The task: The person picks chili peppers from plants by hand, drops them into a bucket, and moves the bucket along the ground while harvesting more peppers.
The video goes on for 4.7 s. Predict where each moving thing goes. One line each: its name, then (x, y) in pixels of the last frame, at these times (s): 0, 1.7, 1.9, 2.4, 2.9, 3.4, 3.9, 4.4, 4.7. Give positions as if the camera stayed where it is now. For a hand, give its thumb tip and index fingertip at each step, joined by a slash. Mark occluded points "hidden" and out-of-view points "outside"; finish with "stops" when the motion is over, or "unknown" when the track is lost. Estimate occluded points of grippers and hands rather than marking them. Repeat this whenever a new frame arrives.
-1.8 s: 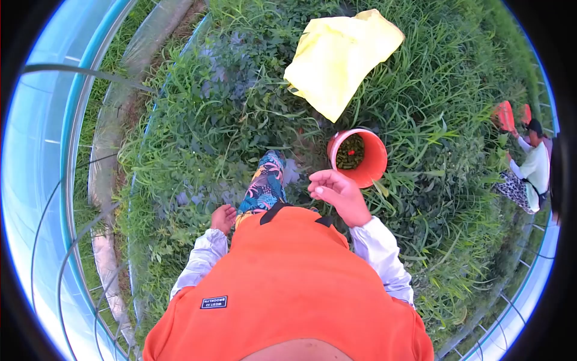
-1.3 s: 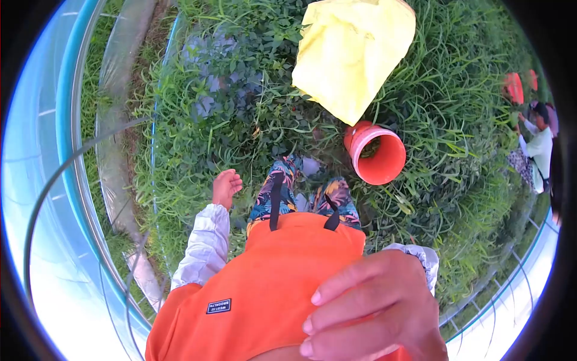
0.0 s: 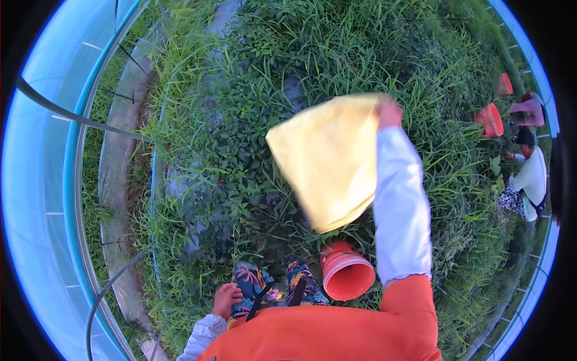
orange plastic bucket: (346, 273) (353, 260) (359, 219) (315, 113) (302, 122) (302, 122) hidden hidden hidden
left hand: (233, 287)/(235, 285) (229, 250)/(226, 241) (256, 252)/(256, 248) (265, 236)/(268, 232) (264, 195)/(265, 192) (256, 181)/(257, 177) (261, 211)/(265, 203) (261, 214)/(266, 205) (260, 214)/(264, 207)
right hand: (378, 103)/(383, 104) (345, 281)/(346, 277) (354, 265)/(361, 256) (321, 119)/(323, 115) (294, 166)/(296, 167) (263, 196)/(266, 193) (248, 211)/(252, 208) (248, 215)/(251, 213) (275, 207)/(275, 203)

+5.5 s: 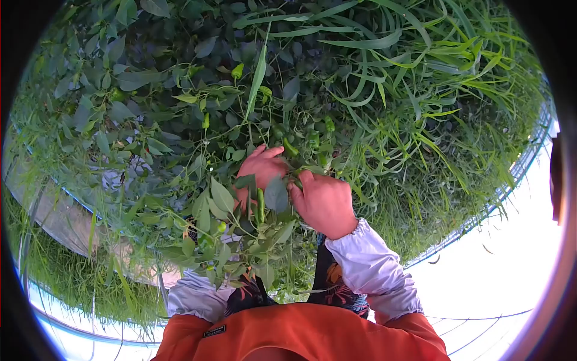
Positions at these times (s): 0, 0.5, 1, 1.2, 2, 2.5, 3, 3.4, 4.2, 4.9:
handful of green chili peppers: (296, 180) (311, 156) (324, 136) (315, 162) (355, 153) (347, 160) (343, 140) (340, 126) (307, 142) (315, 172)
left hand: (278, 197)/(286, 178) (245, 212)/(273, 141) (297, 189)/(303, 146) (294, 182)/(298, 160) (296, 190)/(300, 169) (296, 193)/(300, 174) (296, 200)/(296, 182) (307, 179)/(303, 159) (298, 187)/(300, 178) (298, 185)/(299, 172)
right hand: (294, 188)/(308, 185) (339, 136)/(341, 138) (318, 142)/(321, 141) (305, 169)/(303, 157) (333, 155)/(332, 146) (337, 154)/(333, 155) (340, 107)/(342, 111) (329, 135)/(328, 126) (289, 146)/(298, 152) (307, 177)/(307, 160)

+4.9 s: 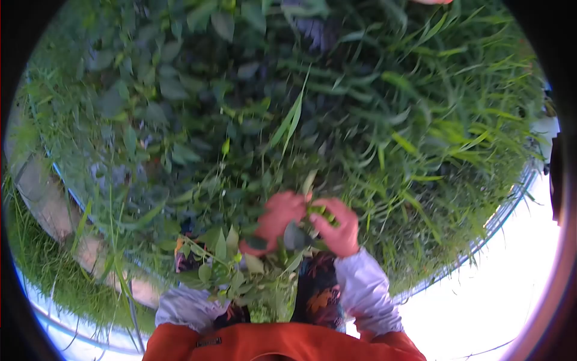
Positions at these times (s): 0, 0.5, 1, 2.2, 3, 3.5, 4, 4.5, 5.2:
handful of green chili peppers: hidden hidden hidden hidden (335, 216) (325, 221) (316, 224) (360, 222) (355, 231)
left hand: (300, 222)/(302, 211) (287, 233)/(297, 221) (284, 230)/(292, 222) (291, 228)/(293, 222) (284, 235)/(288, 227) (297, 219)/(293, 202) (300, 219)/(305, 212) (291, 217)/(294, 214) (288, 218)/(292, 216)

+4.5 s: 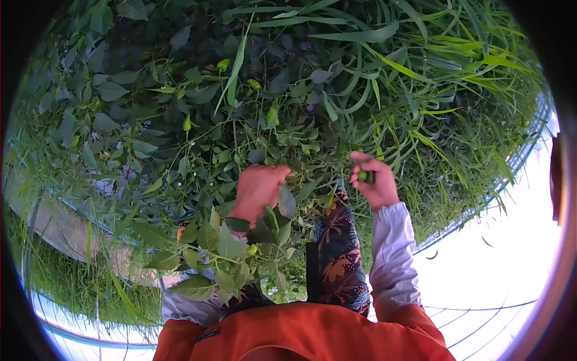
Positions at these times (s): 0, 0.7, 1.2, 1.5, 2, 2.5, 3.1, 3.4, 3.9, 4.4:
handful of green chili peppers: (365, 176) (358, 190) (351, 202) (316, 223) (317, 303) (353, 174) (349, 202) (387, 120) (298, 183) (369, 136)
left hand: (279, 184)/(281, 180) (277, 185)/(280, 182) (308, 201)/(319, 170) (311, 194)/(319, 173) (299, 197)/(306, 170) (301, 202)/(310, 175) (301, 211)/(313, 185) (301, 206)/(307, 175) (255, 193)/(276, 167) (272, 197)/(286, 186)
right hand: (364, 162)/(356, 157) (332, 159)/(349, 154) (337, 207)/(340, 188) (312, 225)/(314, 206) (309, 318)/(296, 306) (336, 149)/(336, 156) (344, 207)/(334, 187) (374, 100)/(361, 83) (278, 180)/(275, 159) (353, 116)/(341, 96)

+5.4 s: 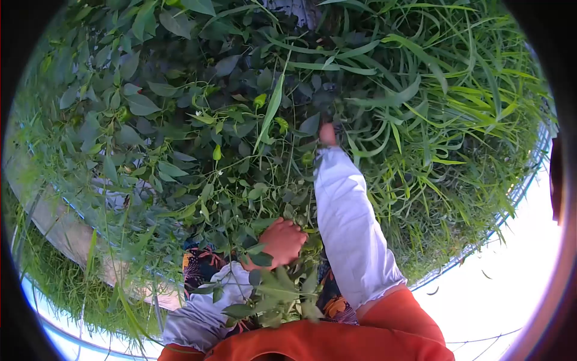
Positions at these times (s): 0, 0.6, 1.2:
left hand: (293, 250)/(299, 241) (297, 215)/(303, 213) (236, 158)/(240, 155)
right hand: (312, 113)/(320, 109) (256, 147)/(251, 112) (271, 205)/(247, 183)

